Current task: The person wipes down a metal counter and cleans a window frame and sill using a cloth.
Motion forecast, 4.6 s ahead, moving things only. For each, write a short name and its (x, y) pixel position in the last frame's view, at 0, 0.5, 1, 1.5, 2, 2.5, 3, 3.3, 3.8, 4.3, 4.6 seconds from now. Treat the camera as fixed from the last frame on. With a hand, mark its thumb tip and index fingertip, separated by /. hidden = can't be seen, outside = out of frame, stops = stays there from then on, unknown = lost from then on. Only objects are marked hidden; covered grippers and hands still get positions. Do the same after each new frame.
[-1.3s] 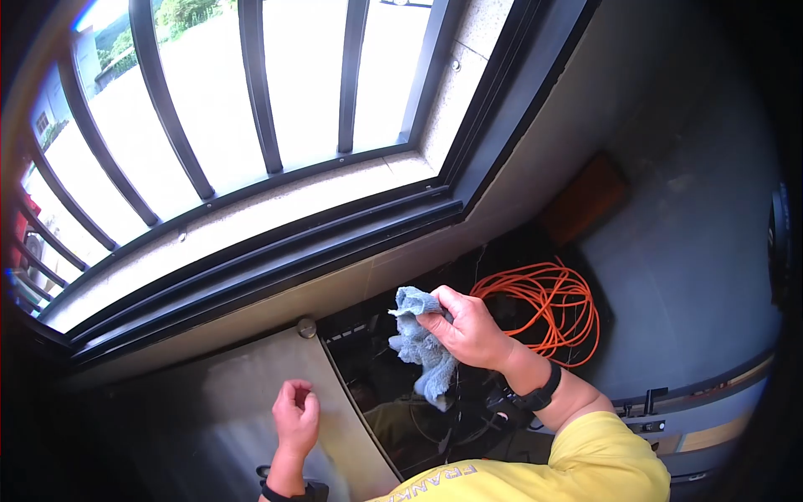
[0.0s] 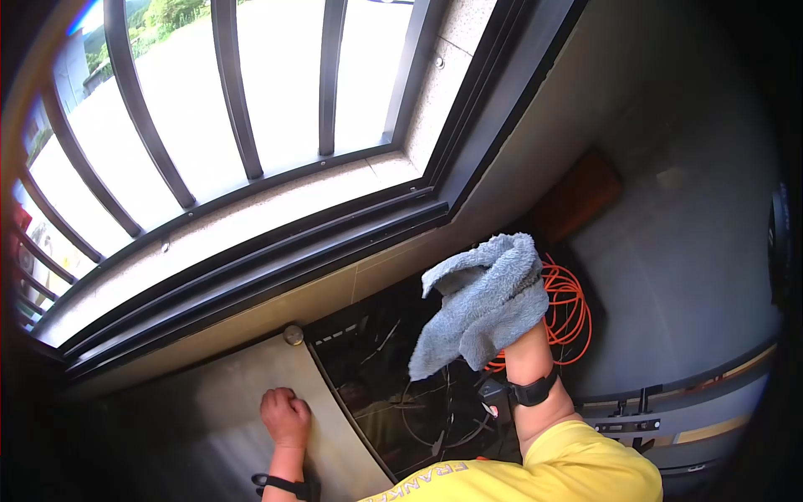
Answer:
blue-grey cleaning cloth: (483, 299) (469, 291) (406, 214) (410, 215) (405, 217) (419, 211) (434, 204) (402, 223) (389, 219) (283, 267) (348, 246)
left hand: (292, 401)/(291, 399) (291, 401)/(291, 398) (289, 402)/(289, 399) (290, 401)/(290, 398) (289, 402)/(289, 399) outside/(88, 397) unknown
right hand: (464, 268)/(465, 259) (449, 288)/(458, 280) (408, 235)/(428, 216) (431, 208)/(442, 185) (407, 219)/(413, 206) (408, 222)/(417, 194) (400, 228)/(418, 206) (402, 220)/(415, 215) (369, 270)/(387, 239) (246, 298)/(242, 287) (425, 188)/(389, 179)

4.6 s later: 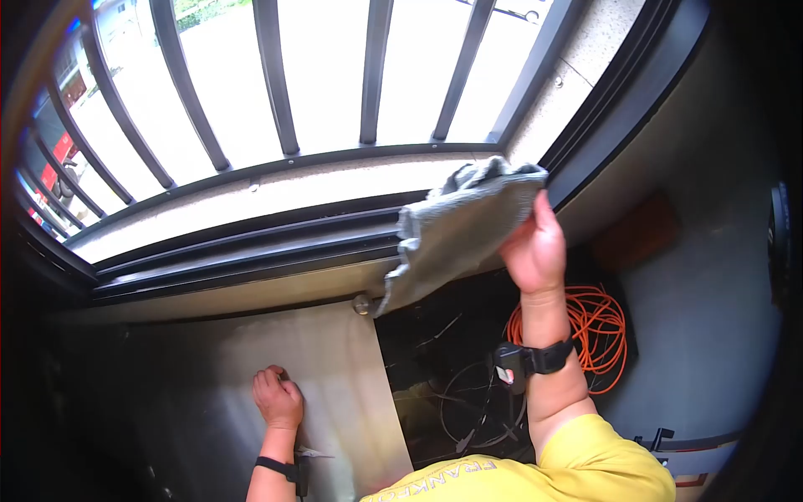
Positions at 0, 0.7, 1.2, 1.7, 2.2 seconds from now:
blue-grey cleaning cloth: (462, 226) (375, 232) (491, 230) (303, 445) (161, 405)
left hand: (280, 384)/(279, 375) (280, 385)/(278, 376) (279, 382)/(276, 377) (289, 439)/(306, 399) (131, 384)/(134, 383)
right hand: (542, 190)/(513, 174) (383, 272)/(372, 245) (519, 230)/(517, 224) (327, 463)/(311, 448) (297, 466)/(276, 445)

